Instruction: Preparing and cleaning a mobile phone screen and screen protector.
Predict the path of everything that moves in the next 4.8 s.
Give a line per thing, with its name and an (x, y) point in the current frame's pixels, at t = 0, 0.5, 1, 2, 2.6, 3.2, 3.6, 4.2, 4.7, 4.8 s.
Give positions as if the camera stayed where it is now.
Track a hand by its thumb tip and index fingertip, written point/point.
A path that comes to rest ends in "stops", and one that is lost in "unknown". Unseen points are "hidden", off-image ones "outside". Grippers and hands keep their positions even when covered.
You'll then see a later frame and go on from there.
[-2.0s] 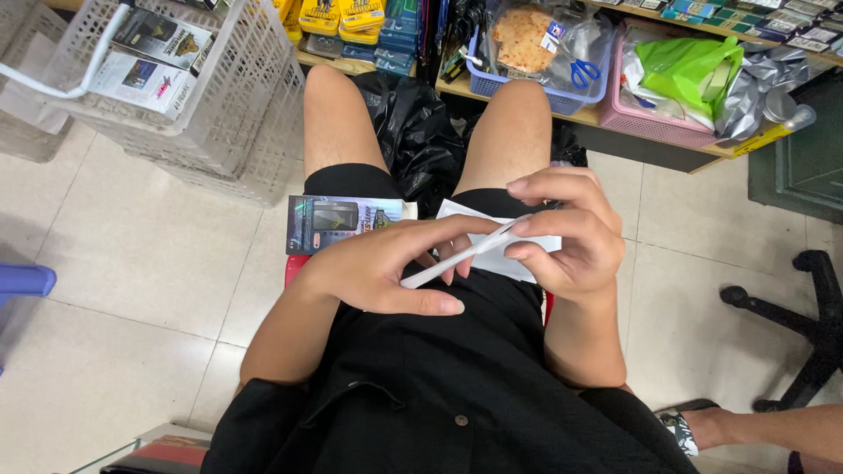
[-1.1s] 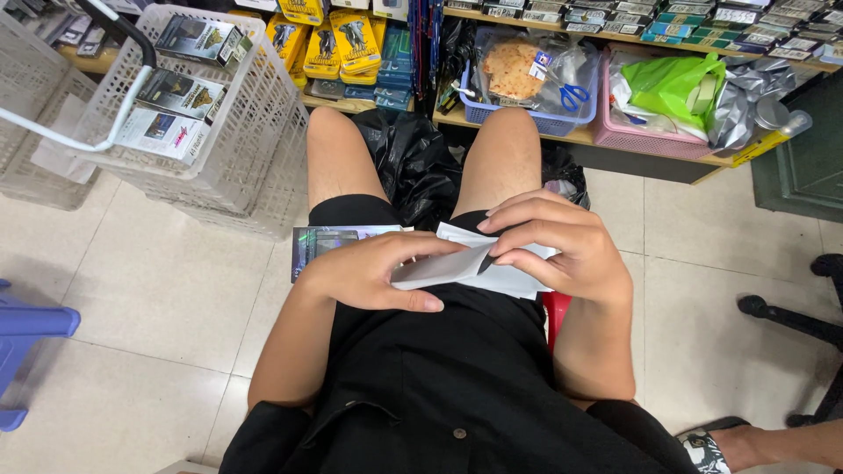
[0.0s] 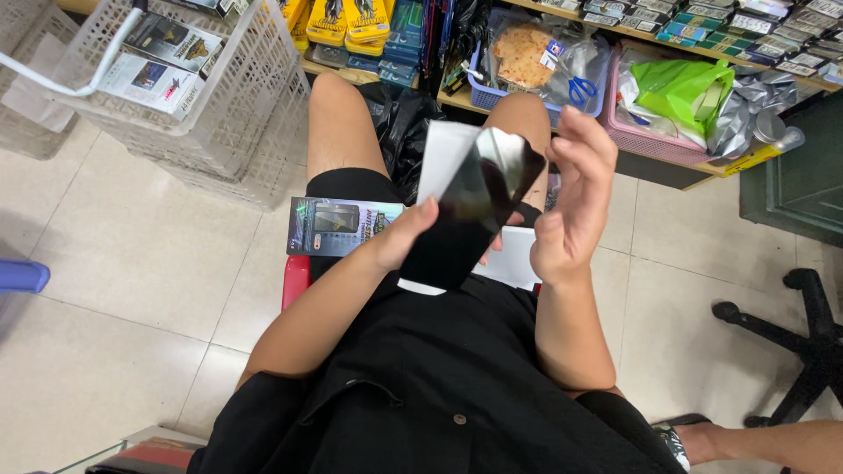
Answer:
white paper sleeve: (444, 165) (391, 127) (418, 151) (464, 221) (453, 229) (428, 245) (445, 235) (450, 219) (452, 217) (455, 214)
black glass screen protector: (472, 211) (435, 160) (452, 188) (498, 235) (619, 218) (572, 207) (541, 206) (452, 185) hidden hidden
left hand: (428, 203)/(508, 202) (387, 149)/(456, 154) (411, 163)/(470, 163) (480, 233)/(490, 221) (470, 233)/(468, 210) (464, 224)/(465, 204) (468, 223)/(471, 208) (454, 197)/(462, 182) stops
right hand: (555, 199)/(554, 146) (407, 306)/(387, 248) (474, 261)/(425, 199) (517, 222)/(522, 200) (722, 224)/(751, 207) (624, 185)/(667, 170) (570, 184)/(640, 170) (472, 223)/(471, 193) (486, 200)/(501, 192) (486, 196)/(503, 188)

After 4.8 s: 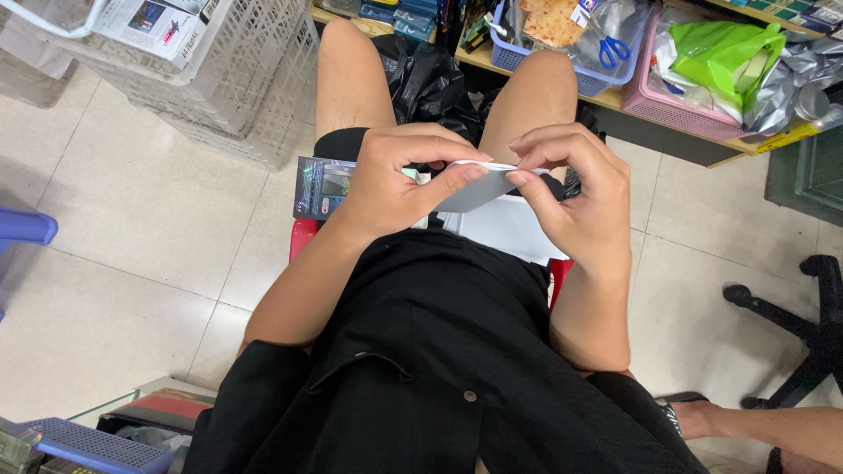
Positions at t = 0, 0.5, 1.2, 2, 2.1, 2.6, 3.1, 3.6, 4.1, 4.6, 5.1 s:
holographic screen protector box: (329, 187) (381, 191) (372, 194) (394, 224) (393, 223) (387, 221) (366, 229) (359, 227) stops
white paper sleeve: (474, 187) (504, 171) (498, 207) (474, 222) (458, 216) hidden hidden hidden hidden hidden hidden
white paper sleeve: (507, 228) (507, 228) (507, 228) (507, 228) (507, 228) (542, 226) (606, 215) (767, 338) (720, 313) (676, 321) (534, 183)
black glass screen protector: hidden hidden hidden hidden hidden hidden hidden hidden hidden (568, 238) (660, 226)
left hand: (476, 169)/(484, 155) (426, 194)/(418, 157) (430, 227)/(422, 153) (451, 256)/(444, 174) (449, 256)/(435, 169) (441, 254)/(439, 161) (463, 250)/(464, 187) (516, 323)/(585, 272) (536, 306)/(574, 228) (514, 309)/(554, 234) (495, 211)/(499, 192)
right hand: (509, 168)/(528, 160) (542, 164)/(561, 165) (535, 217)/(560, 219) (511, 250)/(525, 195) (528, 233)/(542, 187) (553, 242)/(596, 204) (641, 212)/(675, 182) (576, 260)/(618, 244) (587, 247)/(609, 233) (574, 248)/(603, 230) (795, 266)/(789, 252)

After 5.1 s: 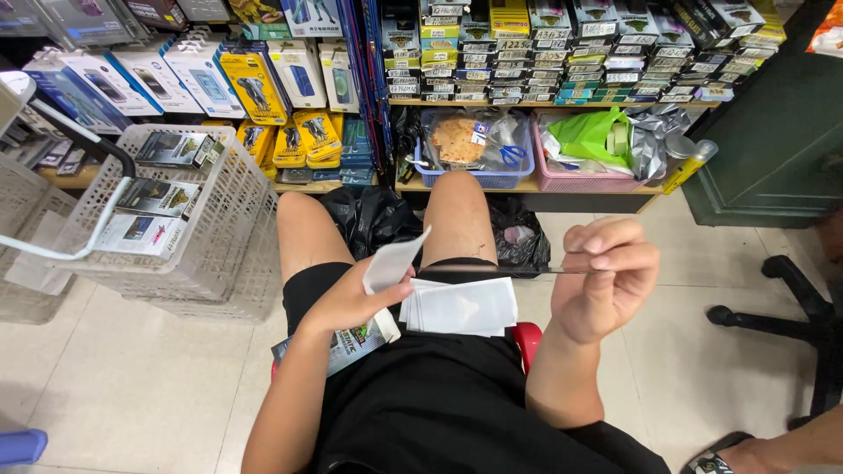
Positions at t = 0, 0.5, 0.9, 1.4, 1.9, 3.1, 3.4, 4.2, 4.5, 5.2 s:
white paper sleeve: (394, 263) (384, 306) (304, 232) (187, 270) (209, 261) (292, 316) (317, 322) (330, 292) (328, 292) (321, 273)
black glass screen protector: (507, 270) (444, 304) (363, 278) (323, 272) (330, 266) (418, 301) (415, 329) (520, 284) (478, 278) hidden
left hand: (414, 295)/(418, 280) (408, 342)/(461, 291) (329, 261)/(397, 260) (279, 259)/(349, 228) (296, 263)/(344, 254) (386, 307)/(427, 295) (396, 312)/(405, 305) (396, 307)/(390, 284) (403, 304)/(398, 284) (388, 277)/(384, 257)
right hand: (592, 270)/(593, 263) (459, 279)/(461, 266) (379, 394)/(350, 346) (350, 417)/(304, 374) (367, 430)/(308, 367) (433, 262)/(432, 230) (442, 311)/(434, 294) (633, 285)/(646, 255) (558, 261)/(575, 238) (397, 292)/(396, 272)

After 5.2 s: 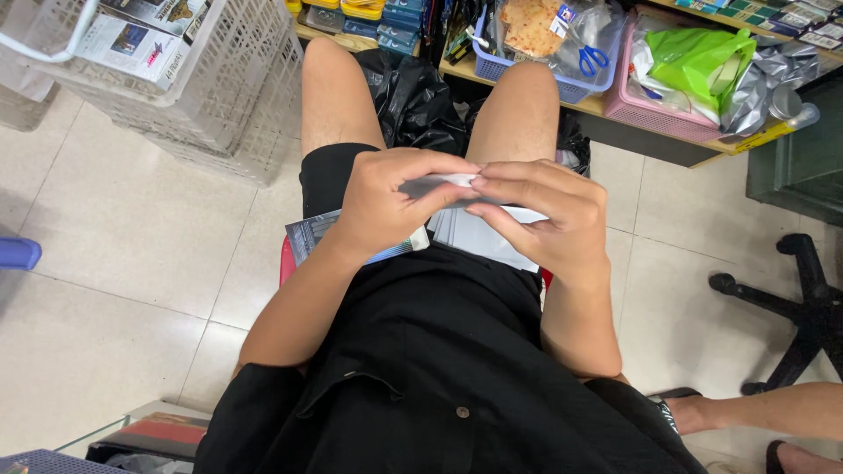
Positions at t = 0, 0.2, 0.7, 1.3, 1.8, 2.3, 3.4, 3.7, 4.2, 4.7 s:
holographic screen protector box: (323, 237) (323, 237) (372, 232) (365, 232) (372, 220) (377, 222) (349, 234) stops
white paper sleeve: (448, 187) (480, 188) (478, 195) (471, 200) (469, 229) hidden hidden hidden hidden hidden
white paper sleeve: (490, 238) (490, 238) (490, 238) (490, 238) (490, 238) (504, 222) (567, 239) (535, 239) (519, 238) (529, 230)
black screen protector with gold gorilla print: hidden hidden hidden hidden hidden hidden (564, 217) (531, 216) stops
left hand: (467, 188)/(469, 162) (474, 184)/(473, 171) (407, 244)/(403, 202) (403, 256)/(405, 186) (413, 252)/(418, 194) (414, 254)/(416, 187) (502, 270)/(532, 220) (488, 274)/(518, 211) (483, 271)/(506, 209) (483, 265)/(505, 205)
right hand: (471, 209)/(479, 185) (473, 198)/(499, 149) (530, 197)/(540, 194) (513, 199)/(530, 194) (509, 228)/(536, 216) (526, 226)/(563, 184) (616, 256)/(566, 213) (550, 213)/(551, 201) (521, 228)/(540, 209) (525, 217)/(532, 205)

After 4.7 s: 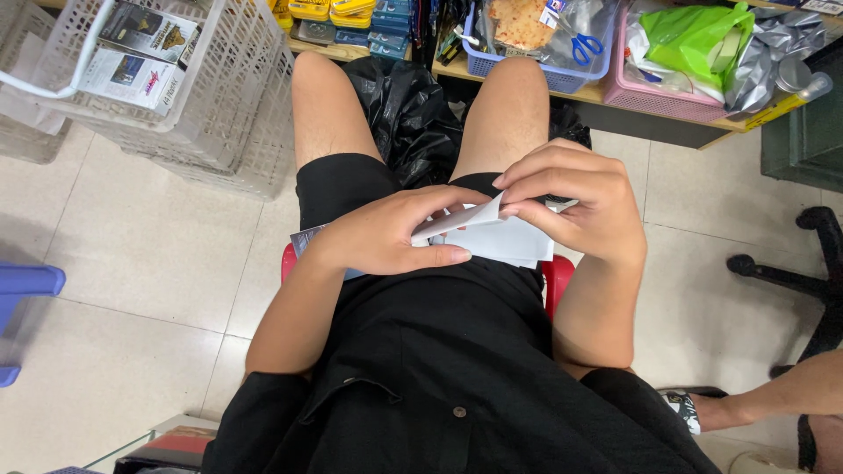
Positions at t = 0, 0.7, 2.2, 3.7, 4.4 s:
white paper sleeve: (458, 220) (475, 171) (334, 94) (464, 202) (460, 196)
black screen protector with gold gorilla print: (503, 208) (547, 262) (397, 132) (512, 191) (654, 182)
left hand: (464, 261)/(485, 200) (459, 199)/(491, 183) (342, 131)/(419, 108) (468, 209)/(494, 189) (453, 188)/(456, 174)
right hand: (503, 210)/(507, 198) (627, 206)/(619, 183) (418, 294)/(370, 228) (509, 193)/(520, 169) (765, 192)/(790, 160)

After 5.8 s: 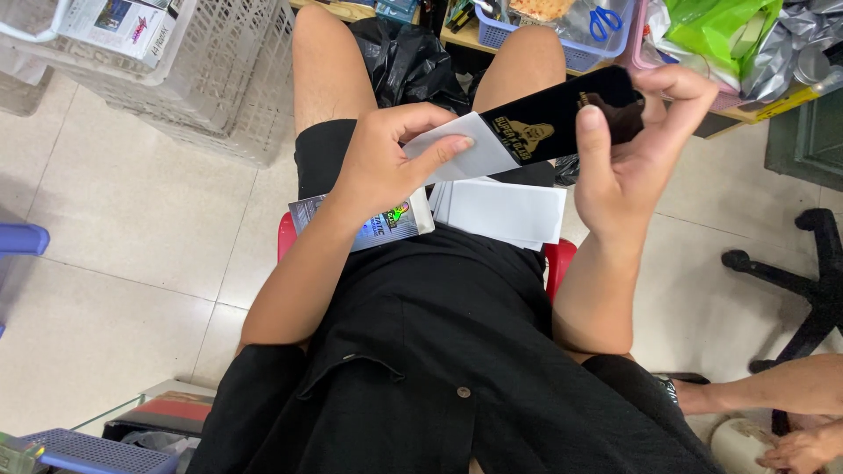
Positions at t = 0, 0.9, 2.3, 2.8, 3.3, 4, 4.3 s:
holographic screen protector box: (369, 222) (369, 222) (355, 198) (385, 222) (364, 211) (345, 285) (345, 285)
white paper sleeve: (454, 147) (422, 134) (498, 235) (426, 237) hidden hidden hidden
white paper sleeve: (507, 211) (507, 211) (507, 211) (507, 211) (510, 194) (440, 262) (435, 270)
left hand: (466, 145)/(467, 134) (427, 125)/(429, 107) (398, 232)/(398, 170) (411, 274)/(403, 170) (407, 242)/(405, 157) (452, 299)/(508, 221) (437, 279)/(476, 214)
right hand: (587, 105)/(648, 90) (457, 182)/(458, 115) (539, 253)/(582, 232) (556, 248)/(556, 158) (527, 206)/(590, 149) (481, 215)/(511, 196) (488, 224)/(486, 213)

